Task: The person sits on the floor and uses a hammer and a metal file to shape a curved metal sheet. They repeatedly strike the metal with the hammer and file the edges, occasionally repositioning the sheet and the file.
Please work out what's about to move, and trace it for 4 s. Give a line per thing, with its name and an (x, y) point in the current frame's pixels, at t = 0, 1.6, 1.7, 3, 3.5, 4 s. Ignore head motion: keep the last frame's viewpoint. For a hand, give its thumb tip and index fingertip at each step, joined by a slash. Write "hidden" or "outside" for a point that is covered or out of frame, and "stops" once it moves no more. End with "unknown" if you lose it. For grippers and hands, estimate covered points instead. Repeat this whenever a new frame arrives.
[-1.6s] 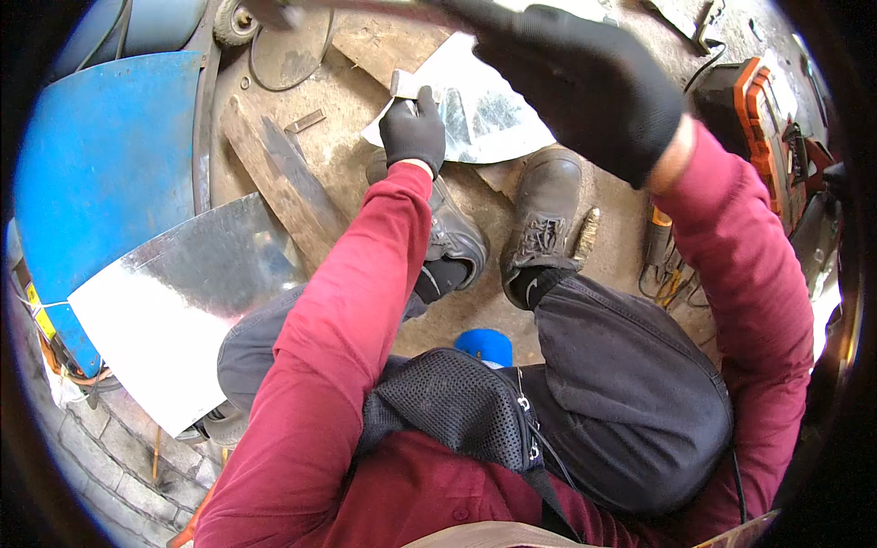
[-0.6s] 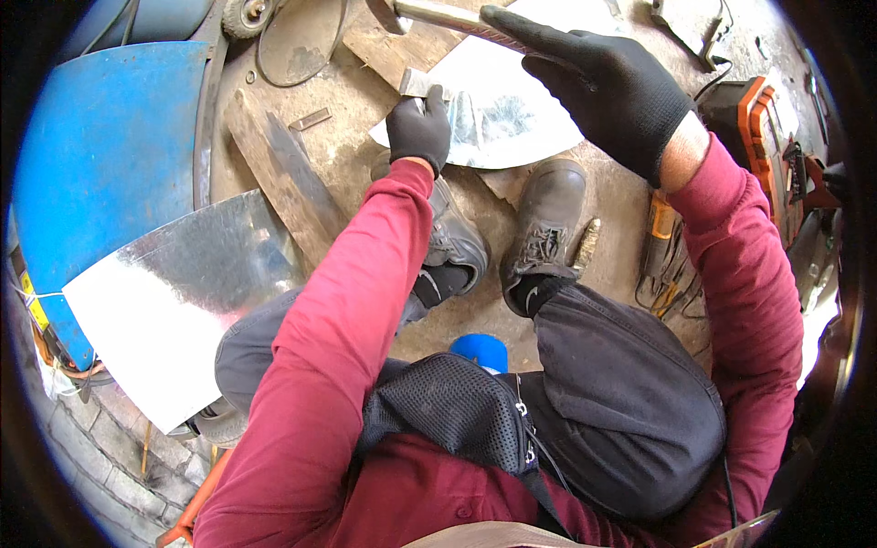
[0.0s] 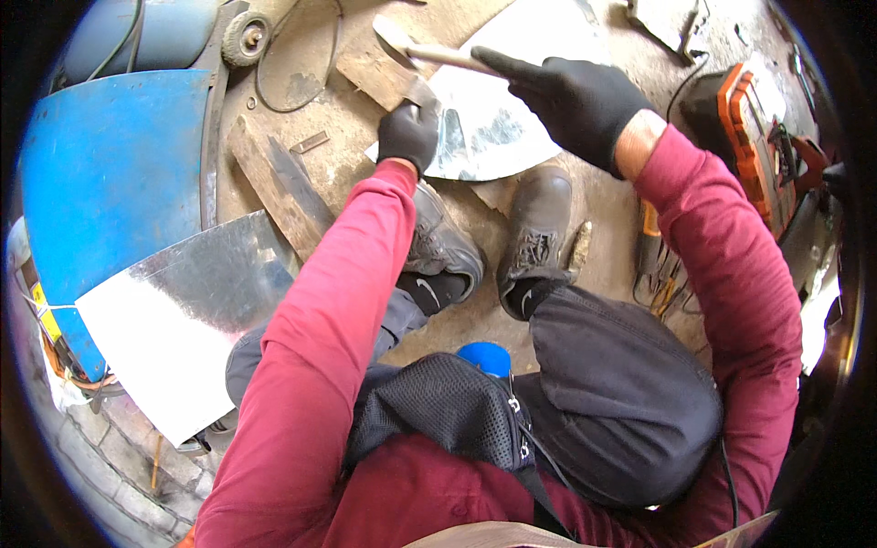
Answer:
hammer with metal handle: (449, 56) (428, 19) (422, 17) (473, 28) (592, 102) (575, 125)
flat metal file bar: (421, 96) (408, 102) (408, 102) (443, 86) (376, 93) (398, 149)
left hand: (433, 104)/(425, 114) (422, 105)/(413, 124) (422, 105)/(412, 123) (449, 96)/(450, 91) (391, 92)/(382, 95) (403, 147)/(406, 150)
right hand: (517, 97)/(473, 59) (499, 71)/(460, 25) (496, 68)/(456, 15) (535, 89)/(503, 33) (607, 156)/(620, 146) (580, 150)/(585, 158)

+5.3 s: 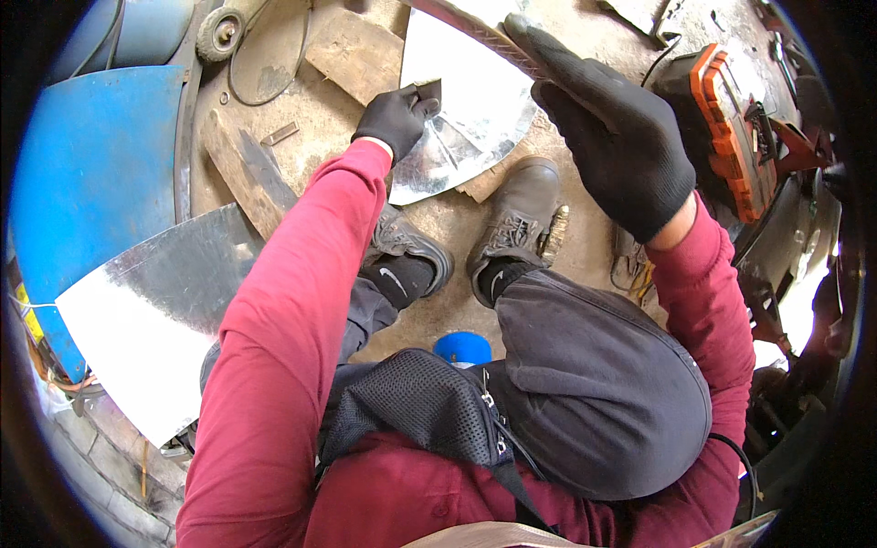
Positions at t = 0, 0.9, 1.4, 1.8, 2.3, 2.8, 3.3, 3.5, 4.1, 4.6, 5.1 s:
hammer with metal handle: (473, 27) (493, 96) (535, 42) (520, 85) (539, 73) (538, 76) (533, 104) (542, 69) (538, 72) (539, 88) (547, 109)
flat metal file bar: (428, 96) (433, 93) (435, 95) (440, 92) (443, 93) (448, 96) (459, 104) (459, 105) (446, 102) (458, 103) (478, 116)
left hand: (432, 101)/(423, 97) (437, 109)/(439, 99) (431, 106)/(438, 102) (434, 103)/(436, 97) (433, 100)/(441, 97) (444, 104)/(448, 101) (442, 107)/(452, 106) (449, 110)/(457, 108) (445, 109)/(449, 107) (453, 108)/(457, 109) (467, 120)/(470, 117)
right hand: (546, 108)/(516, 49) (549, 151)/(526, 100) (574, 107)/(567, 49) (557, 138)/(543, 90) (572, 132)/(566, 83) (570, 128)/(563, 80) (571, 159)/(560, 117) (581, 133)/(580, 76) (573, 152)/(571, 96) (575, 146)/(570, 96) (580, 166)/(577, 116)

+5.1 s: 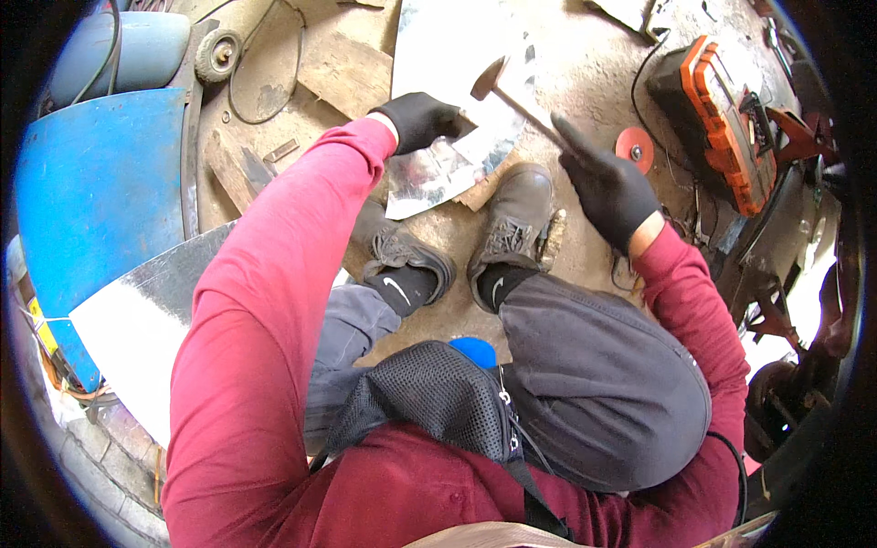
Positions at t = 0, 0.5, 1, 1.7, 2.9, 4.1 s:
hammer with metal handle: (525, 114) (525, 143) (555, 89) (539, 147) (556, 139) (544, 142)
flat metal file bar: (463, 125) (463, 136) (462, 136) (472, 139) (458, 134) (345, 119)
curved shiny metal sheet with creases: (459, 82) (459, 82) (459, 82) (459, 82) (459, 82) (416, 91)
left hand: (452, 129)/(456, 125) (452, 136)/(458, 134) (456, 138)/(462, 137) (464, 140)/(468, 141) (450, 139)/(454, 136) (360, 126)/(359, 124)
right hand: (561, 168)/(554, 118) (570, 191)/(555, 141) (589, 165)/(591, 106) (581, 189)/(569, 142) (585, 187)/(582, 143) (558, 177)/(563, 153)

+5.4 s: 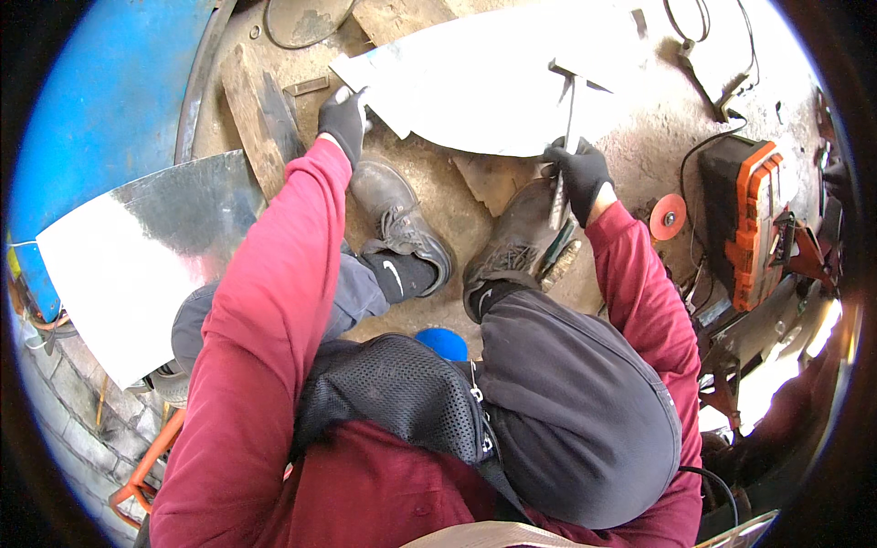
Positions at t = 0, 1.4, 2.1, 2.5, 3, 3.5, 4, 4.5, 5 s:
hammer with metal handle: (570, 134) (591, 151) (619, 189) (695, 284) (751, 408) (718, 219) (609, 172) (586, 172) (558, 194)
flat metal file bar: (367, 96) (370, 75) (306, 126) (133, 291) (103, 271) (270, 149) (347, 118) (279, 137) (366, 99)
curved shiny metal sheet with creases: (500, 79) (500, 93) (505, 102) (505, 102) (505, 102) (505, 102) (505, 102) (515, 116) (492, 135)
left hand: (368, 86)/(370, 79) (368, 72)/(372, 68) (292, 113)/(306, 104) (97, 292)/(107, 267) (81, 267)/(89, 221) (286, 147)/(301, 150) (363, 120)/(371, 132) (307, 117)/(321, 125) (382, 107)/(379, 100)
right hand: (550, 148)/(555, 145) (568, 177)/(573, 176) (597, 225)/(607, 219) (588, 327)/(597, 325) (719, 406)/(724, 400) (696, 218)/(698, 203) (579, 181)/(587, 181) (568, 169)/(575, 163) (542, 201)/(547, 196)

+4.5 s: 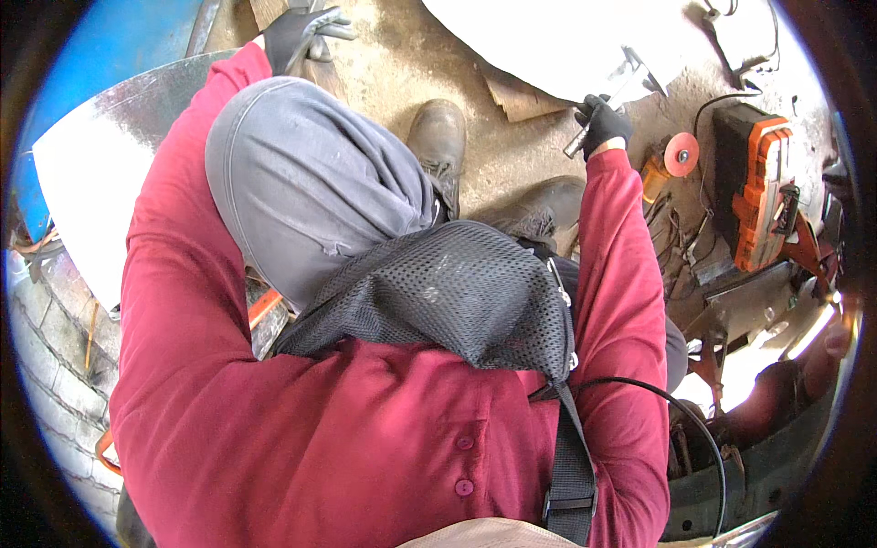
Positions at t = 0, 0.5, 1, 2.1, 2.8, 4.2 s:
hammer with metal handle: (607, 104) (579, 118) (657, 137) (651, 119) (664, 128) (660, 110)
flat metal file bar: (307, 30) (397, 7) outside (424, 6) (456, 24) outside
curved shiny metal sheet with creases: (548, 34) (524, 47) (526, 28) (511, 23) (518, 19) (530, 21)
left hand: (340, 11)/(351, 23) (413, 15)/(408, 12) (422, 4)/(409, 7) (446, 20)/(438, 17) (479, 36)/(475, 45) outside
right hand: (590, 98)/(596, 95) (563, 122)/(567, 119) (642, 189)/(648, 187) (643, 168)/(647, 167) (649, 178)/(653, 176) (655, 168)/(663, 157)

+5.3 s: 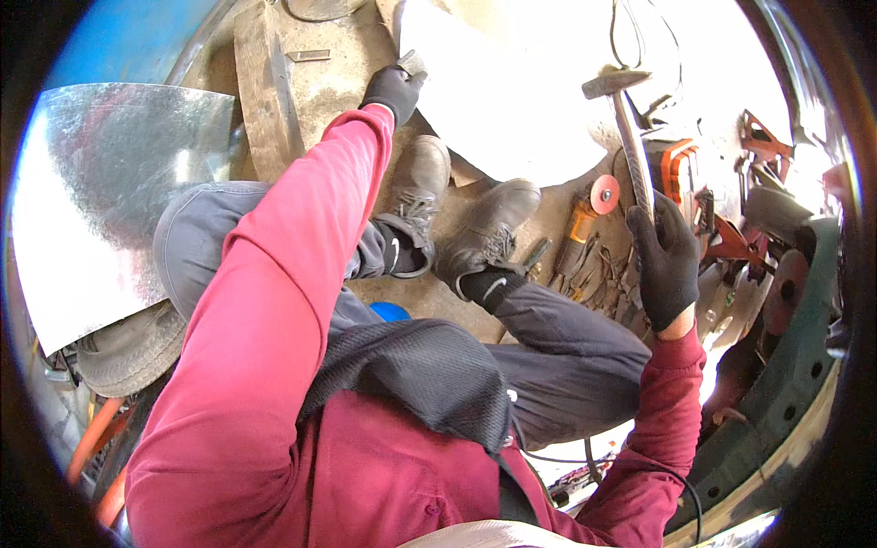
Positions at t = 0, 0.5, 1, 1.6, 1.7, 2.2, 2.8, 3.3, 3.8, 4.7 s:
hammer with metal handle: (632, 144) (578, 140) (560, 125) (527, 86) (512, 82) (506, 68) (476, 73) (472, 77) (537, 142) (531, 122)
flat metal file bar: (411, 66) (392, 43) (407, 65) (414, 65) (414, 66) (415, 63) (431, 69) (427, 74) (423, 23) (415, 56)
left hand: (427, 72)/(419, 71) (403, 52)/(390, 59) (419, 70)/(411, 70) (420, 72)/(411, 72) (420, 74)/(410, 73) (423, 70)/(409, 71) (442, 68)/(430, 69) (435, 73)/(426, 71) (425, 33)/(412, 35) (430, 62)/(406, 76)
right hand: (638, 212)/(636, 194) (593, 182)/(592, 174) (578, 170)/(580, 160) (546, 139)/(552, 119) (536, 136)/(541, 117) (531, 124)/(531, 81) (509, 126)/(501, 82) (511, 127)/(500, 82) (551, 175)/(554, 149) (547, 155)/(550, 137)

